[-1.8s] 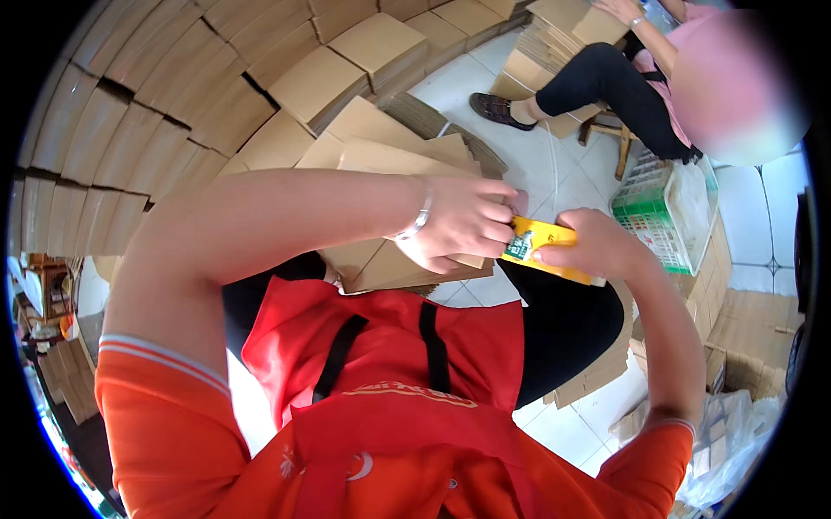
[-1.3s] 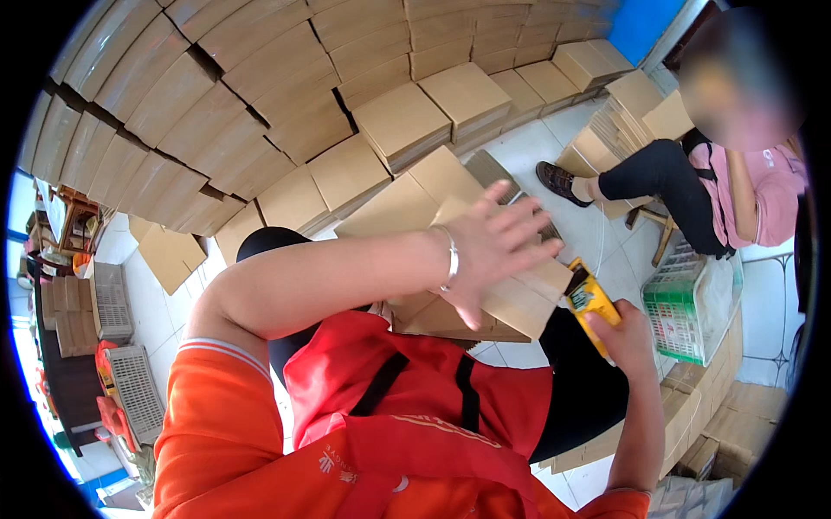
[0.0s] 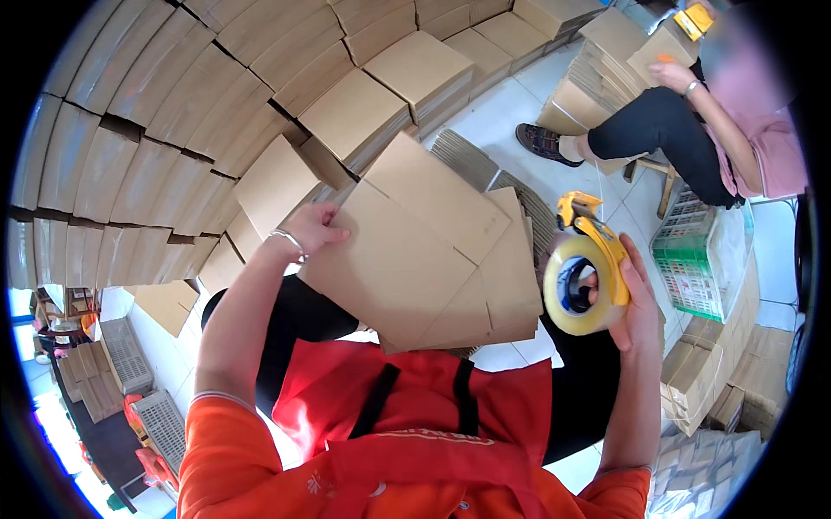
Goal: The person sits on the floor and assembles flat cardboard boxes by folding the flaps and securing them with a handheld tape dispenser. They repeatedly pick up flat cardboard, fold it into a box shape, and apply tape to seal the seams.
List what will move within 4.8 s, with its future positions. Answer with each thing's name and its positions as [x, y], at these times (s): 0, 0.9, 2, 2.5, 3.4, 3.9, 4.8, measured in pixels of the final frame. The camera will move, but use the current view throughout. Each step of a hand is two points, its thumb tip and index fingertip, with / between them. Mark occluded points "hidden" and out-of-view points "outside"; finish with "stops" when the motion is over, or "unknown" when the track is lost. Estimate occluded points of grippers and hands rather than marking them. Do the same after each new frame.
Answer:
yellow tape dispenser: [587, 270] [571, 267] [533, 255] [533, 258] [505, 266] [388, 235] [366, 223]
brown cardboard box: [403, 240] [452, 300] [449, 243] [445, 248] [411, 294] [411, 294] [402, 284]
left hand: [349, 235]/[343, 224] [423, 316]/[432, 286] [433, 245]/[384, 154] [412, 226]/[401, 173] [406, 198]/[434, 213] [302, 167]/[314, 171] [362, 275]/[382, 225]
right hand: [627, 258]/[613, 240] [561, 251]/[560, 223] [515, 232]/[514, 220] [511, 250]/[520, 230] [558, 337]/[547, 232] [390, 238]/[411, 207] [333, 216]/[368, 202]

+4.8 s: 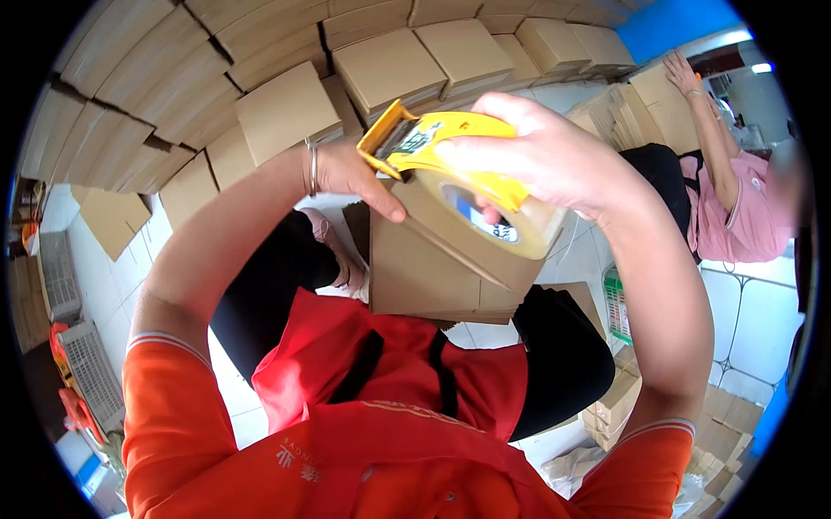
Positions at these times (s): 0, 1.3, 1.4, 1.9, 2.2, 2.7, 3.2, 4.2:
yellow tape dispenser: [465, 171] [583, 312] [561, 293] [574, 295] [576, 271] [526, 229] [518, 251] [567, 285]
brown cardboard box: [461, 240] [503, 206] [499, 205] [463, 171] [431, 145] [210, 167] [234, 141] [238, 149]
brown cardboard box: [428, 275] [428, 275] [428, 275] [428, 275] [428, 275] [428, 275] [428, 275] [455, 243]
left hand: [397, 224]/[416, 181] [487, 291]/[542, 271] [492, 289]/[523, 273] [496, 288]/[562, 249] [364, 169]/[414, 73] [233, 225]/[200, 190] [235, 193]/[191, 164] [403, 214]/[407, 168]
right hand: [447, 152]/[462, 153] [594, 336]/[588, 303] [568, 313]/[569, 286] [572, 299]/[581, 279] [586, 280]/[591, 263] [538, 240]/[544, 215] [532, 262]/[539, 239] [603, 289]/[597, 276]

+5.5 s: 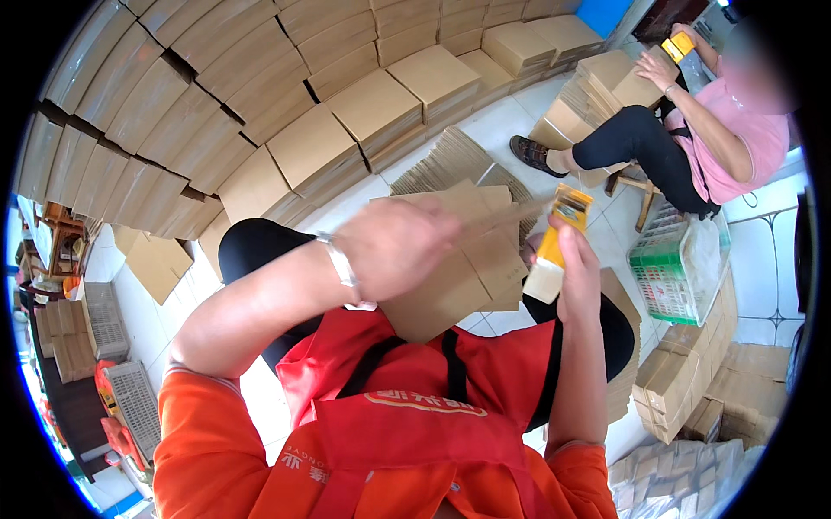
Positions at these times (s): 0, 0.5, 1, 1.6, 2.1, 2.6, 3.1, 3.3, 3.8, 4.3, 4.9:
yellow tape dispenser: [556, 241] [540, 237] [548, 241] [516, 229] [522, 246] [535, 255] [492, 284] [492, 287] [492, 290] [382, 213] [376, 212]
brown cardboard box: [474, 227] [467, 247] [457, 219] [437, 251] [438, 248] [434, 255] [424, 268] [414, 264] [415, 278] [440, 270] [449, 274]
left hand: [439, 249]/[435, 237] [429, 270]/[428, 247] [379, 175]/[376, 170] [418, 238]/[403, 197] [444, 225]/[437, 169] [422, 232]/[426, 178] [414, 245]/[427, 184] [403, 239]/[419, 185] [438, 226]/[446, 230] [378, 183]/[381, 187] [388, 235]/[408, 219]
right hand: [561, 228]/[549, 222] [530, 224]/[535, 202] [519, 246]/[522, 210] [479, 273]/[500, 240] [503, 276]/[511, 244] [518, 280]/[532, 256] [501, 352]/[532, 288] [507, 358]/[540, 291] [505, 362]/[534, 293] [387, 224]/[403, 197] [374, 217]/[396, 193]

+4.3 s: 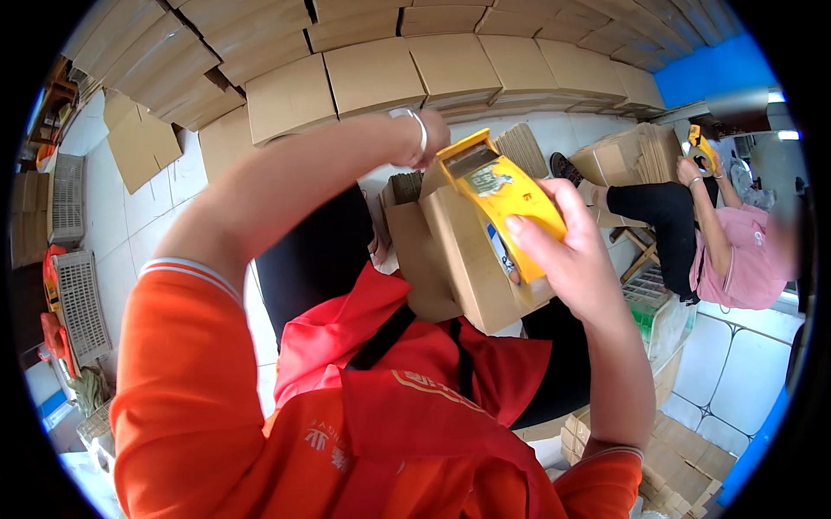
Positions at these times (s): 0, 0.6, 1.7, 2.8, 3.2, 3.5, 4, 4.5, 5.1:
yellow tape dispenser: [504, 205] [501, 202] [553, 348] [579, 328] [553, 301] [559, 307] [582, 310] [585, 242] [542, 237]
brown cardboard box: [478, 259] [481, 265] [498, 252] [490, 236] [488, 229] [488, 214] [496, 220] [163, 133] [221, 144]
left hand: [448, 148]/[447, 152] [435, 203]/[458, 195] [434, 241]/[506, 179] [446, 265]/[528, 235] [453, 279]/[525, 284] [490, 302]/[516, 288] [493, 276]/[558, 224] [187, 154]/[147, 121] [232, 188]/[186, 176]
right hand: [516, 223]/[523, 196] [510, 211]/[519, 189] [561, 381]/[573, 343] [588, 356]/[594, 320] [559, 321]/[563, 292] [557, 320]/[571, 292] [586, 320]/[597, 304] [591, 252]/[602, 234] [552, 242]/[560, 221]

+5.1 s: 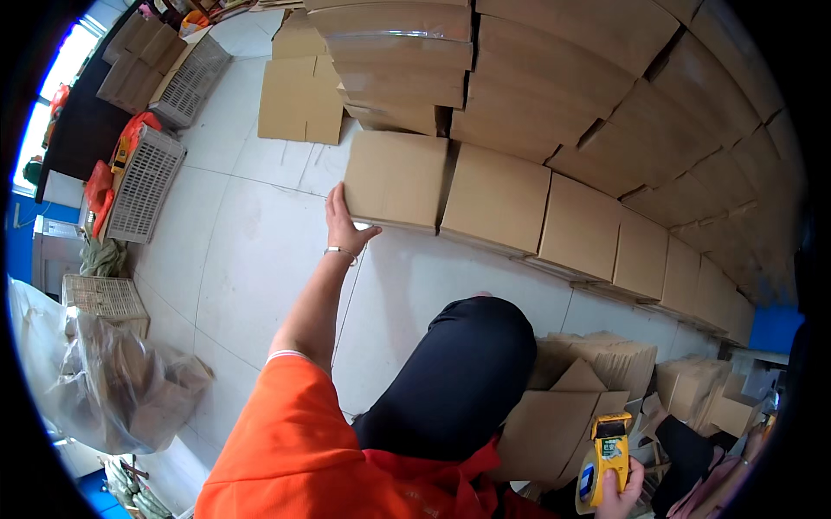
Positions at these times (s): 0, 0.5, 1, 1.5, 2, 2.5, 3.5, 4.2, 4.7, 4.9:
yellow tape dispenser: [606, 463] [606, 466] [599, 481] [603, 493] [593, 493] [604, 489] [597, 474] outside stops
brown cardboard box: [552, 435] [552, 435] [548, 422] [618, 505] [591, 492] [581, 494] [585, 470] [584, 474] [589, 498] [589, 498]
left hand: [379, 229]/[340, 182] [411, 224]/[380, 166] [517, 405]/[534, 350] [564, 497]/[579, 492] [553, 498]/[564, 478] [538, 472]/[540, 462] [581, 463]/[627, 426] [579, 441]/[612, 415] [619, 487]/[606, 486] [612, 475]/[606, 477]
right hand: [610, 472]/[625, 458] [614, 480]/[629, 465] [612, 501]/[611, 490] [613, 495]/[613, 476] [611, 490]/[614, 468] [596, 496]/[613, 468] [582, 469]/[590, 460] outside stops

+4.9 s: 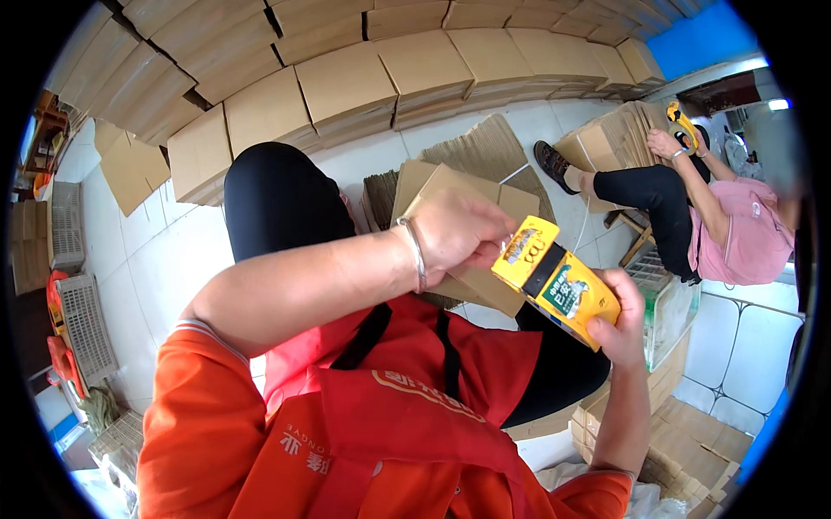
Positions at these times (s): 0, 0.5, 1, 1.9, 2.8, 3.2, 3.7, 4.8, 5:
yellow tape dispenser: [556, 283] [466, 212] [470, 213] [566, 315] [579, 327] [552, 310] [583, 281] [585, 272] [582, 279]
brown cardboard box: [467, 247] [453, 256] [465, 258] [486, 242] [491, 238] [485, 224] [498, 222] [510, 32] [511, 41]
left hand: [508, 219]/[511, 230] [408, 200]/[406, 196] [395, 232]/[429, 182] [399, 253]/[444, 167] [467, 296]/[526, 292] [487, 308]/[502, 297] [490, 322]/[530, 304] [492, 77]/[529, 57] [490, 148]/[501, 122]
right hand: [586, 319]/[587, 278] [470, 205]/[481, 196] [473, 216]/[487, 200] [579, 342]/[583, 303] [586, 345]/[588, 316] [543, 314]/[557, 298] [583, 295]/[594, 283] [604, 286]/[599, 283] [613, 292]/[600, 282]

